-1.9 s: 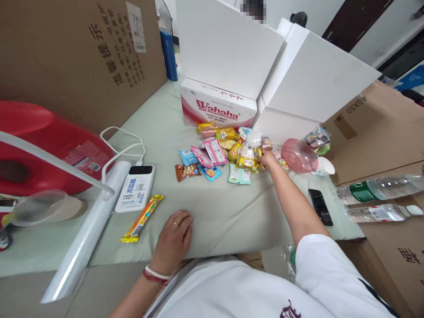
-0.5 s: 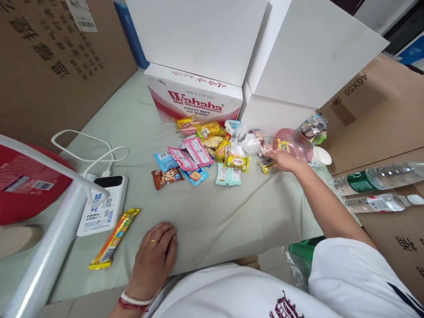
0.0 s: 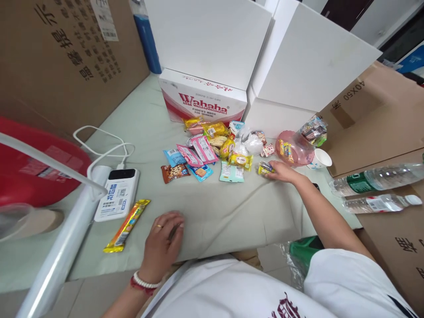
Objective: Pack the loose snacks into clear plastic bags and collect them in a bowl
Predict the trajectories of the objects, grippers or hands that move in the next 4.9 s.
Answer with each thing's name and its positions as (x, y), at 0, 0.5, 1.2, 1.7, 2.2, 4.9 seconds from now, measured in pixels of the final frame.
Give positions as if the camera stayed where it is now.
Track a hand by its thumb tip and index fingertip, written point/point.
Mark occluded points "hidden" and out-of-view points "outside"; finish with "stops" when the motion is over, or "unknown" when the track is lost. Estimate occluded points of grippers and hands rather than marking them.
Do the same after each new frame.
bagged yellow and dark snack: (265, 170) (226, 219) (257, 183) hidden hidden (293, 160)
left hand: (180, 224)/(184, 221) (228, 187)/(226, 194) (221, 212)/(222, 198) (179, 229)/(180, 218) stops
right hand: (266, 175)/(269, 171) (244, 204)/(244, 200) (255, 181)/(262, 169) unknown

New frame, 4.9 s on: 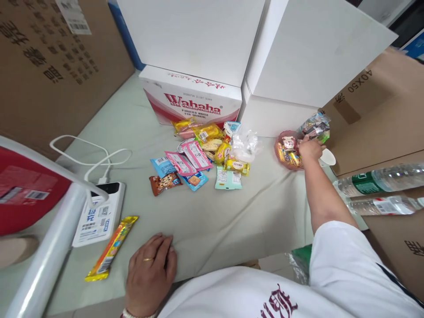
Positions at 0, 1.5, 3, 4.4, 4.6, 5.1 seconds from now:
clear plastic bag: hidden (211, 225) (206, 222) (218, 255) (224, 251) (213, 227)
left hand: (170, 246)/(173, 238) (191, 226)/(190, 232) (214, 236)/(200, 219) (232, 247)/(230, 206) (222, 229)/(221, 218) (171, 206)/(170, 211)

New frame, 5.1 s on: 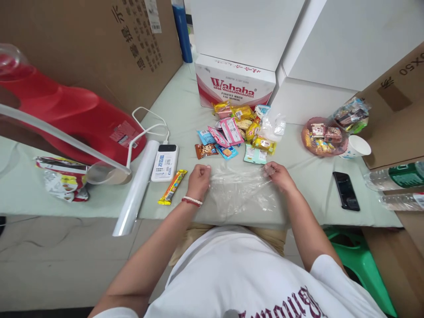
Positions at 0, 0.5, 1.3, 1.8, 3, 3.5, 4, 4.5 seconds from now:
clear plastic bag: (240, 188) (254, 193) (240, 188) (249, 194) (242, 193) (243, 177) (240, 178) (240, 183)
yellow wrapped cake snack: (252, 130) (252, 130) (252, 130) (252, 130) (252, 130) (252, 130) (252, 130) (241, 182)
left hand: (210, 165)/(208, 170) (236, 198)/(238, 180) unknown
right hand: (264, 167)/(265, 169) (277, 176)/(278, 182) (271, 167)/(269, 169) (277, 173)/(277, 171) (255, 195)/(252, 186) (269, 184)/(268, 190) (242, 161)/(241, 157) (242, 194)/(234, 192)

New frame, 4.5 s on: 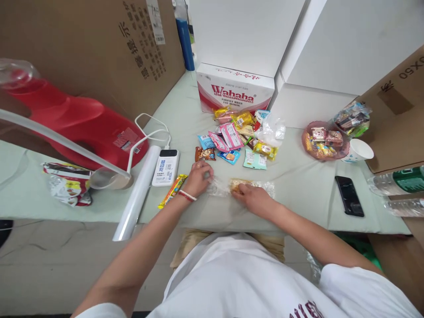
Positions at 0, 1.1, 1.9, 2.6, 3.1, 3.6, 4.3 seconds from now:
clear plastic bag: (240, 187) (251, 182) (251, 183) (248, 180) hidden hidden (315, 148)
yellow wrapped cake snack: (240, 186) (248, 183) (249, 183) (247, 179) hidden hidden (315, 148)
left hand: (212, 176)/(212, 175) (245, 183)/(238, 168) (243, 182)/(245, 168) (247, 191)/(248, 175) (222, 202)/(219, 187) (213, 207)/(218, 201) (221, 198)/(224, 201)
right hand: (242, 198)/(235, 196) (260, 180)/(257, 180) (253, 180)/(254, 180) (257, 177)/(251, 174) unknown

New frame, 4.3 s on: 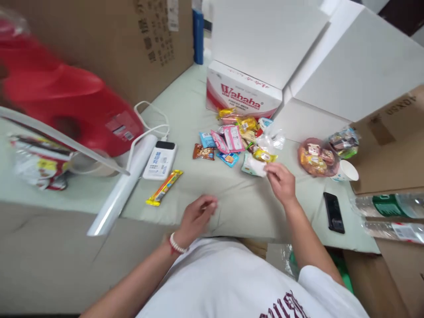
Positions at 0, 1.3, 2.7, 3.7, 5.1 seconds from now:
clear plastic bag: (256, 165) (237, 207) (241, 206) (243, 195) (248, 193)
left hand: (217, 201)/(218, 204) (232, 201)/(227, 192) (239, 190)/(231, 194) (233, 174)/(226, 181) (254, 164)/(247, 168)
right hand: (269, 172)/(263, 170) (236, 197)/(237, 197) (252, 194)/(251, 197) (257, 183)/(256, 186) (255, 179)/(247, 171)

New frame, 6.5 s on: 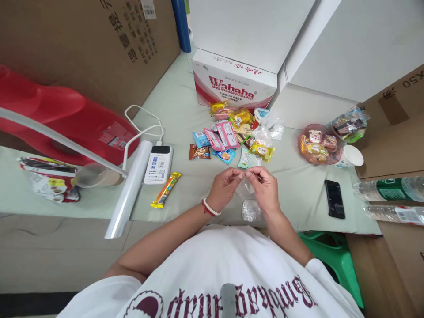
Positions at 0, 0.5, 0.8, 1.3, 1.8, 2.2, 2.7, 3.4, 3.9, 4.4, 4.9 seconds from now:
clear plastic bag: (248, 194) (246, 194) (247, 193) (243, 188) (245, 191) (245, 185) (246, 181) (246, 179) (238, 186) (242, 196) (247, 196)
left hand: (246, 175)/(245, 178) (241, 175)/(238, 177) (236, 171)/(230, 174) (238, 172)/(235, 174) (242, 174)/(238, 172) (227, 165)/(223, 169) (230, 163)/(226, 168) (232, 173)/(226, 175) (219, 188)/(214, 190) (211, 193)/(212, 193) (236, 186)/(235, 186)
right hand: (247, 172)/(246, 173) (240, 177)/(244, 171) (251, 173)/(250, 174) (235, 185)/(238, 177) (242, 178)/(240, 178) (262, 170)/(263, 171) (262, 171)/(261, 172) (298, 187)/(301, 180) (340, 172)/(337, 166) (291, 137)/(295, 133) (249, 184)/(251, 186)

